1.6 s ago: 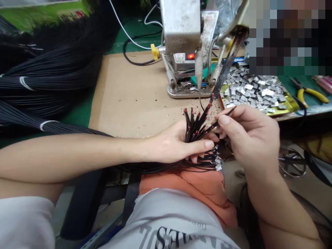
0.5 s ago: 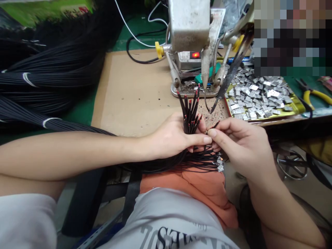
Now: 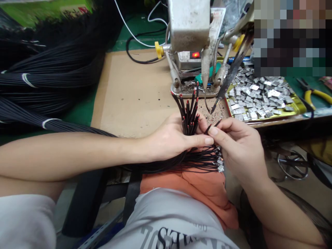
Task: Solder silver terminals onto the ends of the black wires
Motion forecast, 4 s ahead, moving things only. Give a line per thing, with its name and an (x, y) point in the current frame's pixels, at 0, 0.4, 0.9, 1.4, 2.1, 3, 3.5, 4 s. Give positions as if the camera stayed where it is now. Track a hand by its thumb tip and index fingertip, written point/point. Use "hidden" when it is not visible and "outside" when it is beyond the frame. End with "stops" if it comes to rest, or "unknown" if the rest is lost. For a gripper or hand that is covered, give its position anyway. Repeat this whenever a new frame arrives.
bundle of black wires with red tips: (189, 129) (187, 128) (185, 125) (186, 126) (185, 124) (181, 112) (183, 109) (183, 109)
small silver terminal: hidden hidden hidden hidden hidden (245, 105) (216, 113) (213, 114)
left hand: (219, 148)/(204, 133) (213, 138)/(208, 133) (217, 138)/(207, 133) (208, 140)/(204, 141) (216, 144)/(205, 132) (204, 123)/(207, 118) (205, 120)/(208, 118) (206, 118)/(208, 118)
right hand: (206, 129)/(211, 133) (211, 130)/(217, 129) (214, 131)/(224, 119) (214, 134)/(217, 133) (225, 119)/(226, 118) (247, 102)/(252, 98) (211, 113)/(220, 109) (210, 113)/(219, 110)

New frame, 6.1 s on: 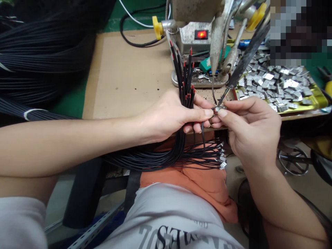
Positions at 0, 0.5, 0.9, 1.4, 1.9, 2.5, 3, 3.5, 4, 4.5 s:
bundle of black wires with red tips: (187, 103) (187, 103) (186, 101) (187, 100) (187, 101) (189, 111) (195, 125) (190, 120) (190, 122) (186, 114)
small silver terminal: (218, 109) (218, 109) (221, 106) (223, 104) (222, 105) (220, 116) hidden hidden hidden hidden
left hand: (215, 115)/(214, 113) (213, 116)/(212, 113) (214, 111)/(213, 109) (215, 109)/(213, 111) (214, 112)/(213, 111) (216, 125)/(213, 119) (219, 145)/(220, 138) (225, 143)/(216, 137) (223, 142)/(213, 140) (212, 128)/(214, 122)
right hand: (214, 110)/(227, 107) (213, 110)/(225, 107) (217, 107)/(227, 103) (220, 105)/(227, 101) (218, 106)/(226, 102) (216, 112)/(226, 112) (217, 132)/(218, 123) (216, 128)/(227, 129) (212, 127)/(222, 135) (283, 113)/(271, 101)

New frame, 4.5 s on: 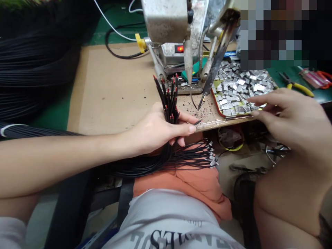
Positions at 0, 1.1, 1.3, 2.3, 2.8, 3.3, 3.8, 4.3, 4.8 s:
bundle of black wires with red tips: (172, 118) (170, 108) (170, 106) (169, 105) (170, 106) (170, 108) (170, 107) (170, 107) (172, 111)
left hand: (196, 129)/(198, 124) (192, 120)/(198, 116) (192, 119)/(196, 114) (191, 118)/(195, 113) (191, 120)/(195, 113) (193, 121)/(196, 113) (193, 119)/(196, 114) (192, 119)/(195, 114) (195, 123)/(197, 119)
right hand: (256, 112)/(246, 102) (202, 110)/(209, 104) (200, 109)/(207, 104) (200, 108)/(207, 105) (199, 109)/(207, 106) (198, 112)/(207, 110) (197, 112)/(208, 110) (197, 112)/(208, 110) (196, 115)/(204, 114)

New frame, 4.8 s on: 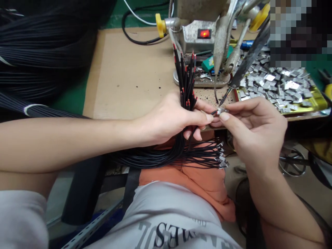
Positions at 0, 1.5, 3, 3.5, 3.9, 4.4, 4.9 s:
bundle of black wires with red tips: (188, 105) (194, 122) (188, 106) (186, 97) stops
small silver terminal: hidden hidden (283, 96) (221, 107) stops
left hand: (213, 121)/(217, 116) (222, 141)/(214, 138) (211, 122)/(215, 116) (206, 114)/(214, 109) (208, 111)/(213, 107) stops
right hand: (215, 112)/(226, 111) (215, 129)/(222, 136) (281, 94)/(284, 92) (216, 107)/(231, 105) (218, 107)/(228, 103) stops

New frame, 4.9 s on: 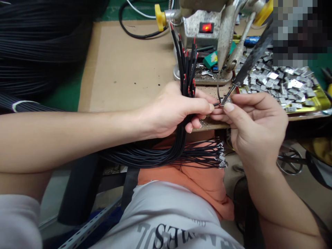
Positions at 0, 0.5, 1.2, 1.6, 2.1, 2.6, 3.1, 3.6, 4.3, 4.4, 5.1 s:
bundle of black wires with red tips: (188, 93) (188, 94) (188, 97) (188, 97) (188, 97) (189, 101) (194, 113) (202, 130) (202, 128) (199, 124) (195, 120)
left hand: (211, 109)/(216, 105) (210, 113)/(215, 108) (212, 114)/(217, 108) (213, 114)/(218, 109) (212, 114)/(217, 109) (214, 119)/(219, 112) (221, 127)/(220, 135) (214, 155)/(219, 149) (224, 142)/(219, 144) (232, 140)/(220, 139) (228, 137)/(219, 138)
right hand: (221, 103)/(233, 100) (220, 105)/(232, 102) (219, 106)/(233, 107) (220, 105)/(234, 107) (218, 106)/(233, 108) (220, 111)/(233, 112) (233, 132)/(236, 127) (215, 131)/(217, 123) (216, 126)/(219, 131) (220, 125)/(223, 129) (234, 112)/(237, 119)

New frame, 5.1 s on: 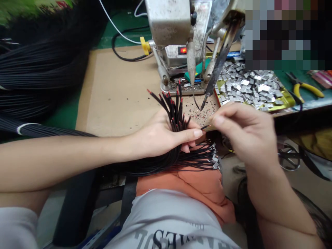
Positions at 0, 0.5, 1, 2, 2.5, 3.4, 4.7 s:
bundle of black wires with red tips: (179, 126) (178, 119) (180, 118) (174, 105) (175, 105) (175, 105) (175, 108)
left hand: (209, 138)/(201, 139) (200, 129)/(202, 126) (202, 128)/(204, 126) (192, 117)/(198, 113) (193, 116)/(197, 113) (194, 115)/(198, 111) (196, 118)/(198, 114)
right hand: (211, 116)/(214, 122) (229, 101)/(222, 98) (226, 100)/(224, 101) (204, 108)/(213, 108) (200, 112)/(211, 108) (202, 110)/(211, 106) (200, 114)/(209, 111)

